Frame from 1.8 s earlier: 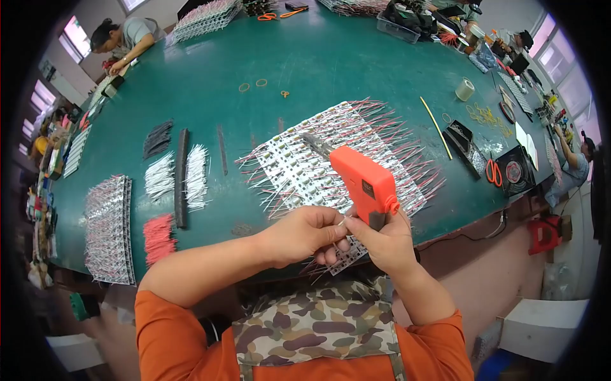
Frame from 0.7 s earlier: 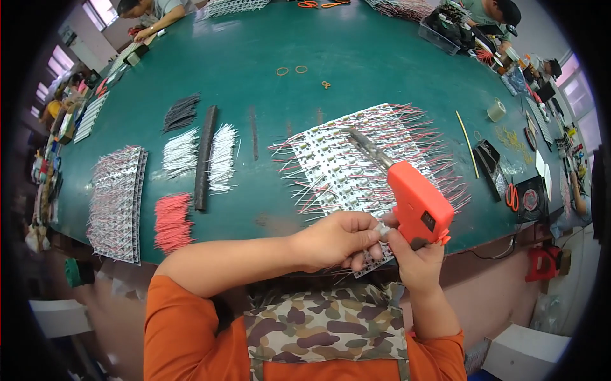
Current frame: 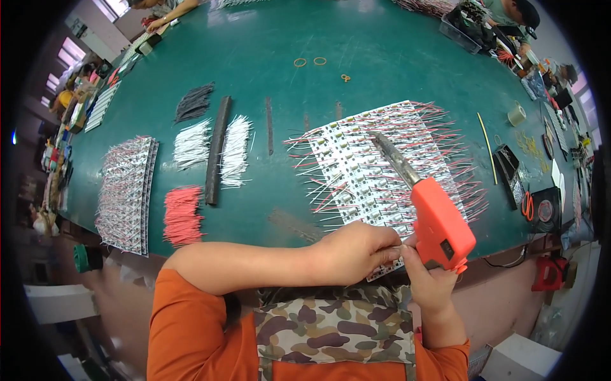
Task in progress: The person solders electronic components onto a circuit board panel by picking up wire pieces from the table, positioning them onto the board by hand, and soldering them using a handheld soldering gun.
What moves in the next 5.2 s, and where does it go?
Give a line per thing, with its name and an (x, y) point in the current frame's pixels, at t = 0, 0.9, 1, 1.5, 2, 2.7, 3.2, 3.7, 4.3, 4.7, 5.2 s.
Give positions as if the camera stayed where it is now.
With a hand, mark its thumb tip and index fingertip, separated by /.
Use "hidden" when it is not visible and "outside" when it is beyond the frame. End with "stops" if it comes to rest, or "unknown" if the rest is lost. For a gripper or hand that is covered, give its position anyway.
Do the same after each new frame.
orange soldering gun: (436, 214) (431, 218) (458, 213) (477, 215) (472, 216) (469, 220) (451, 232) (418, 227) (422, 225) (457, 221) (456, 224)
short white wire piece: (401, 247) (394, 239) (372, 227) (325, 187) (331, 189) (332, 163) (346, 151) (364, 143) (353, 139) (165, 108) (192, 126)
left hand: (397, 253)/(389, 258) (396, 240)/(392, 256) (369, 231)/(368, 239) (316, 191)/(314, 191) (325, 190)/(320, 190) (330, 164)/(329, 173) (346, 146)/(348, 157) (367, 135)/(366, 145) (356, 125)/(356, 135) (163, 108)/(170, 116) (192, 125)/(191, 132)
right hand: (405, 250)/(412, 239) (404, 257)/(411, 223) (424, 249)/(432, 217) (451, 247)/(455, 215) (451, 246)/(451, 218) (449, 254)/(450, 225) (436, 269)/(438, 237) (409, 262)/(409, 239) (411, 263)/(410, 241) (439, 257)/(449, 221) (436, 261)/(449, 225)

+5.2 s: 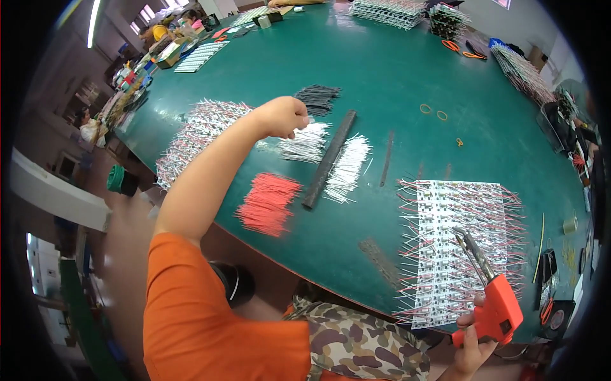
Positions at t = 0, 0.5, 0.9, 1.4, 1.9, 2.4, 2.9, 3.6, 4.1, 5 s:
short white wire piece: (308, 120) (351, 152) (352, 161) hidden hidden hidden hidden hidden hidden hidden
short red wire piece: hidden hidden hidden hidden hidden (270, 183) (295, 161) (442, 189) (445, 199) (446, 204)
left hand: (309, 120)/(304, 125) (349, 153)/(346, 152) (346, 161)/(347, 161) (322, 158)/(323, 152) (272, 186)/(270, 184) (267, 184)/(266, 183) (289, 163)/(291, 160) (443, 193)/(443, 185) (441, 201)/(443, 200) (442, 206)/(447, 203)

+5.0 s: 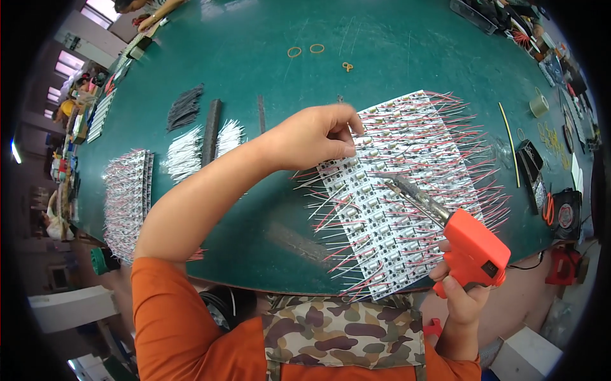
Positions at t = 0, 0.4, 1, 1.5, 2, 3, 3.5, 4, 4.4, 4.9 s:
orange soldering gun: (469, 242) (460, 243) (458, 242) (446, 243) (435, 243) (430, 245) (438, 249) (443, 253) (444, 253) (471, 259)
short red wire piece: (355, 146) (365, 157) (371, 156) (362, 174) (359, 175) (360, 176) (360, 176) (360, 177) (360, 177) hidden
left hand: (350, 152)/(357, 144) (361, 159)/(362, 156) (370, 152)/(368, 153) (363, 169)/(359, 167) (364, 171)/(361, 168) (363, 173)/(363, 167) (363, 173)/(363, 168) (363, 173)/(364, 167) (363, 172)/(362, 167) (319, 191)/(324, 185)
right hand: (447, 281)/(457, 243) (440, 285)/(447, 248) (438, 283)/(448, 241) (428, 283)/(433, 253) (419, 281)/(419, 263) (414, 278)/(422, 256) (419, 282)/(425, 261) (422, 288)/(427, 269) (422, 287)/(429, 268) (442, 296)/(463, 262)

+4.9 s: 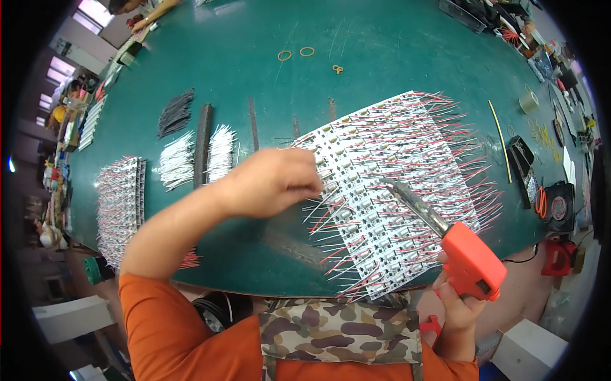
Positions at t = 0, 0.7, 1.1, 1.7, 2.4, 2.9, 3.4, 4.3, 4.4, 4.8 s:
orange soldering gun: (465, 254) (481, 261) (476, 257) (511, 250) (502, 222) (500, 219) (499, 220) (500, 233) (500, 233) (464, 209)
small bunch of white wires: hidden hidden hidden hidden hidden hidden (218, 174) (236, 157) (249, 159) (353, 206)
left hand: (312, 194)/(317, 188) (328, 227)/(332, 158) unknown
right hand: (438, 292)/(457, 258) (457, 290)/(476, 262) (456, 285)/(474, 257) (494, 271)/(490, 251) (487, 248)/(484, 231) (484, 247)/(482, 227) (483, 248)/(483, 226) (477, 263)/(480, 238) (474, 266)/(479, 240) (433, 255)/(437, 221)

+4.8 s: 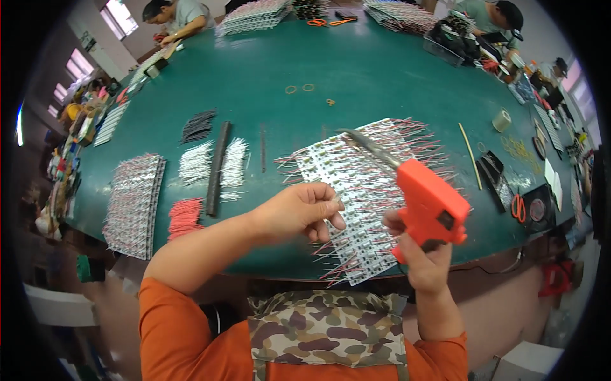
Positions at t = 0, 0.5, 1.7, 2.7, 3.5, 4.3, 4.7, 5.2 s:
orange soldering gun: (426, 196) (401, 194) (377, 188) (432, 168) (374, 173) (372, 177) (363, 178) (362, 180)
small bunch of white wires: (338, 201) (367, 218) (357, 213) (307, 150) (313, 152) stops
left hand: (338, 203)/(341, 208) (363, 218)/(364, 227) (354, 217)/(353, 225) (293, 151)/(297, 148) (298, 159)/(305, 153) stops
right hand: (404, 237)/(404, 208) (381, 233)/(388, 207) (370, 223)/(378, 189) (417, 207)/(418, 177) (367, 203)/(369, 187) (362, 210)/(368, 191) (360, 211)/(363, 183) (360, 216)/(365, 184)

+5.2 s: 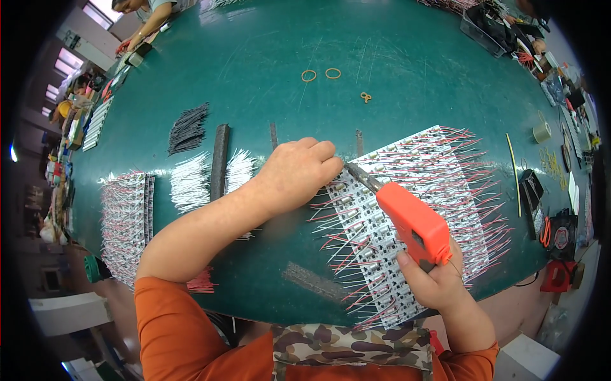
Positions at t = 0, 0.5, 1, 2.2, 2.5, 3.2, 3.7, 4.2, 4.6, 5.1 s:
orange soldering gun: (408, 215) (421, 215) (429, 218) (409, 221) (407, 221) (407, 221) (410, 220) (443, 224) (470, 227) (422, 230)
small bunch of white wires: (344, 165) (344, 163) (338, 165) (343, 170) (344, 170) (344, 169) (345, 169) (343, 168) (342, 167) (348, 179)
left hand: (323, 173)/(332, 165) (325, 173)/(330, 167) (320, 169)/(329, 160) (323, 175)/(333, 169) (323, 176)/(332, 169) (321, 174)/(332, 168) (319, 173)/(331, 168) (317, 173)/(330, 168) (323, 173)/(332, 167) (332, 182)/(332, 179)
right hand: (402, 260)/(411, 221) (409, 259)/(417, 235) (415, 261)/(423, 237) (401, 260)/(411, 227) (399, 263)/(409, 227) (400, 263)/(409, 227) (401, 259)/(408, 232) (422, 271)/(434, 232) (449, 271)/(454, 227) (410, 268)/(417, 243)

